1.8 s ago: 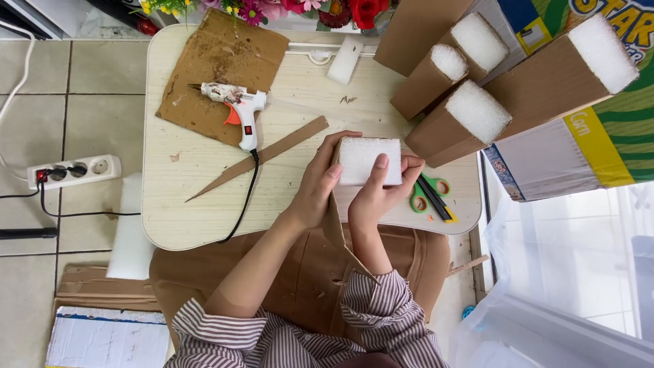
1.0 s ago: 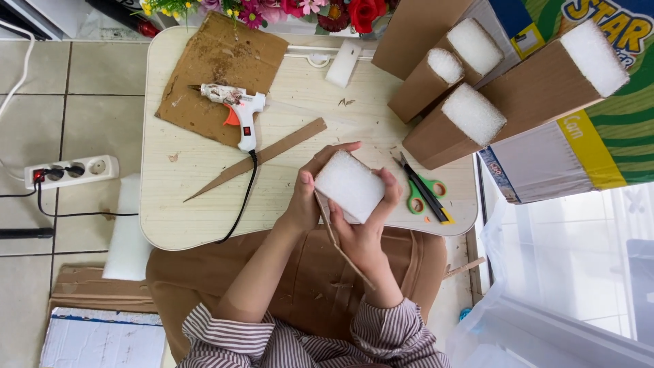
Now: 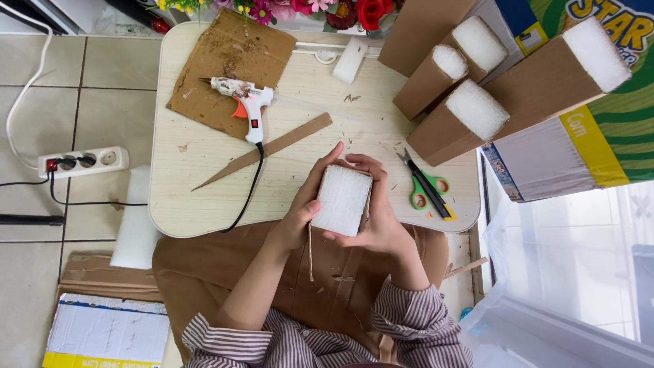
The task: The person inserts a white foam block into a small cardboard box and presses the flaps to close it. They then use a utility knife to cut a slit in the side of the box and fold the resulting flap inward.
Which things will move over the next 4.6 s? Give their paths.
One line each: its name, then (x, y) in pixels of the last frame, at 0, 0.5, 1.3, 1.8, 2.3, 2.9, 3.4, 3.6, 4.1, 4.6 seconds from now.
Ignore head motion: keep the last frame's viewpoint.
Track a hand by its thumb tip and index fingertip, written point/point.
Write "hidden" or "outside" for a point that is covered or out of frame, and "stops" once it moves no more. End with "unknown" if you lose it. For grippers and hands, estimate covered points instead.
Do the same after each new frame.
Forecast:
white foam block: (341, 200) (341, 198) (337, 194) (353, 202) (367, 220) (378, 254) (374, 237) (365, 213) (329, 160) (329, 157)
folded brown cardboard sleeve: (321, 194) (318, 194) (337, 228) (346, 237) (353, 260) (368, 286) (369, 264) (351, 251) (344, 196) (342, 186)
left hand: (318, 209)/(339, 147) (311, 205)/(325, 149) (293, 190)/(335, 169) (307, 219)/(339, 172) (317, 240)/(357, 188) (328, 294)/(377, 259) (349, 280)/(367, 236) (337, 232)/(353, 206) (318, 179)/(319, 160) (318, 176)/(317, 160)
right hand: (323, 239)/(357, 165) (312, 225)/(357, 169) (327, 228)/(355, 166) (333, 218)/(376, 176) (348, 242)/(393, 193) (350, 296)/(404, 221) (358, 271)/(401, 204) (363, 232)/(391, 186) (318, 240)/(366, 165) (320, 216)/(348, 165)

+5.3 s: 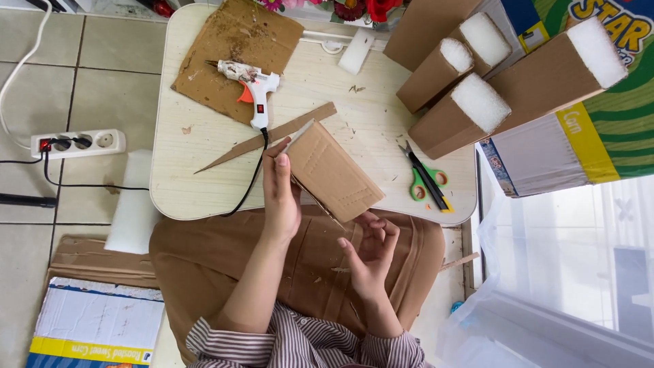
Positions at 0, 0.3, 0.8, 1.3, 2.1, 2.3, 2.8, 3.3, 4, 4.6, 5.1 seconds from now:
white foam block: (298, 135) (304, 141) (341, 177) (344, 186) (345, 179) (346, 171) (349, 184) (363, 189) (358, 211) (346, 223) (342, 220)
folded brown cardboard sleeve: (332, 174) (339, 176) (345, 210) (349, 223) (377, 189) (309, 190) (313, 201) (318, 184) (325, 189) (345, 187) (339, 178)
left hand: (278, 157)/(285, 143) (290, 165)/(293, 149) (325, 206)/(329, 182) (323, 213)/(315, 163) (337, 208)/(309, 151) (337, 200)/(309, 145) (279, 215)/(324, 162) (269, 186)/(278, 182) (274, 184)/(277, 182) (308, 179)/(309, 177) (307, 178)/(283, 158)
right hand: (341, 239)/(373, 228) (346, 222)/(357, 210) (352, 219)/(390, 156) (386, 208)/(368, 157) (375, 222)/(406, 189) (337, 212)/(331, 200) (351, 196)/(336, 193) (362, 195)/(367, 184) (355, 226)/(353, 218) (355, 235)/(338, 233) (349, 233)/(334, 232)

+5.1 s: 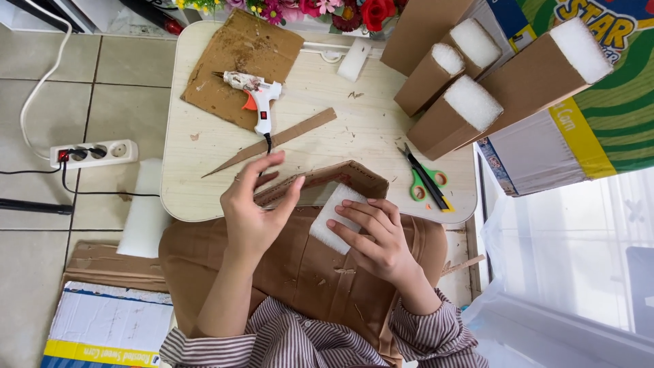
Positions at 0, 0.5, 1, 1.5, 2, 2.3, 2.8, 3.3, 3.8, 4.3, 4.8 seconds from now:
white foam block: (338, 217) (340, 212) (351, 195) (339, 192) (345, 152) (345, 155) (342, 162) (341, 163) (340, 165) (341, 164) (323, 184)
folded brown cardboard sleeve: (332, 178) (332, 178) (345, 135) (357, 127) (366, 117) (371, 124) (369, 132) (369, 137) (372, 146) (373, 147) (366, 176)
left hand: (303, 176)/(280, 158) (199, 166)/(241, 181) (300, 193)/(296, 158) (296, 210)/(317, 146) (318, 139)/(341, 95) (322, 147)/(341, 101) (313, 150)/(332, 110) (316, 155)/(335, 116) (309, 161)/(330, 142) (327, 164)/(340, 132) (311, 178)/(328, 150)
right hand: (345, 229)/(330, 228) (349, 223)/(331, 220) (362, 209)/(342, 210) (349, 231)/(342, 191) (346, 170)/(366, 134) (348, 171)/(366, 137) (359, 172)/(363, 145) (345, 178)/(360, 148) (359, 182)/(361, 158) (355, 178)/(390, 144) (319, 213)/(356, 184)

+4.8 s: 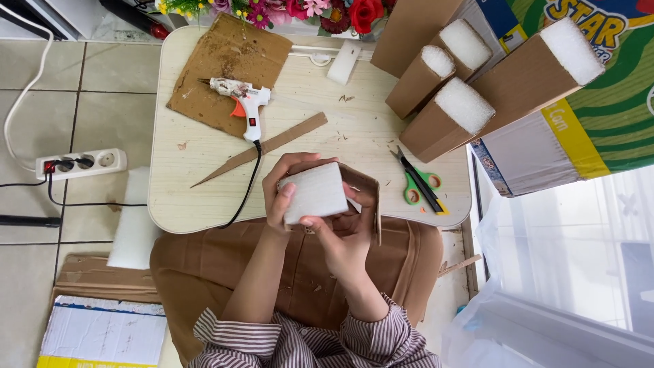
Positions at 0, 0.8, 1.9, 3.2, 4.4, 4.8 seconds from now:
white foam block: (314, 193) (310, 184) (326, 187) (322, 190) (313, 188) (305, 188)
folded brown cardboard sleeve: (357, 185) (343, 166) (359, 163) (351, 172) (346, 169) (339, 166)
left hand: (300, 188)/(317, 158) (282, 191)/(302, 151) (313, 209)/(316, 150) (315, 198)/(317, 161) (307, 186)/(307, 158) (303, 189)/(302, 160)
right hand: (311, 222)/(348, 191) (309, 206)/(334, 163) (332, 195)/(341, 171) (323, 192)/(379, 190) (331, 178)/(332, 181) (338, 191)/(328, 174)

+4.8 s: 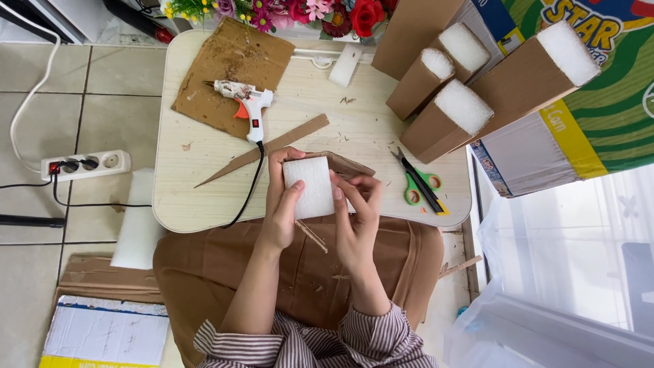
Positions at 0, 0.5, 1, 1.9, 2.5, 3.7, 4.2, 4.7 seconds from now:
white foam block: (309, 187) (317, 187) (318, 185) (323, 187) (314, 193) (359, 216) (364, 220) (372, 222)
folded brown cardboard sleeve: (342, 166) (344, 170) (346, 171) (342, 179) (302, 235) (326, 216) (356, 245) (356, 245)
left hand: (306, 188)/(306, 160) (338, 224)/(309, 156) (325, 220)/(310, 159) (328, 222)/(322, 159) (314, 225)/(323, 149) (342, 252)/(325, 207) (313, 233)/(322, 210) (322, 235)/(331, 211)
right hand: (340, 191)/(331, 174) (335, 214)/(339, 174) (332, 214)/(338, 180) (347, 202)/(341, 153) (331, 212)/(312, 160) (339, 239)/(387, 191) (337, 238)/(390, 202) (338, 228)/(405, 208)

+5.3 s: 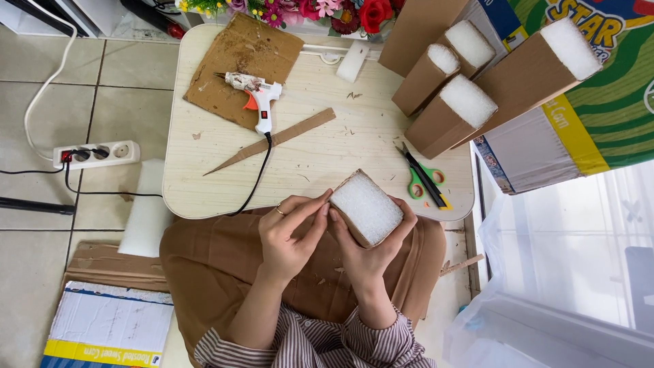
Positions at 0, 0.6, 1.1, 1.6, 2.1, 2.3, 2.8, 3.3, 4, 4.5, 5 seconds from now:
white foam block: (367, 209) (379, 209) (365, 215) (363, 207) (357, 198) (354, 188) (363, 181) (364, 185) (361, 234) (362, 228) (353, 214)
folded brown cardboard sleeve: (350, 228) (367, 233) (351, 262) (352, 256) (351, 246) (348, 235) (349, 230) (350, 230) (349, 258) (350, 252) (355, 188)
left hand: (325, 206)/(331, 196) (334, 223)/(345, 207) (347, 251)/(348, 189) (343, 240)/(345, 203) (337, 241)/(341, 193) (337, 229)/(338, 186) (318, 206)/(318, 185) (312, 200)/(309, 203) (317, 237)/(328, 208) (336, 245)/(329, 199) (370, 268)/(328, 183)
right hand: (335, 215)/(397, 201) (347, 219)/(402, 201) (352, 240)/(370, 201) (347, 229)/(363, 193) (342, 214)/(350, 191) (336, 209)/(347, 186) (349, 198)/(365, 174) (347, 207)/(370, 178) (333, 253)/(384, 212) (331, 241)/(389, 214) (323, 228)/(381, 206)

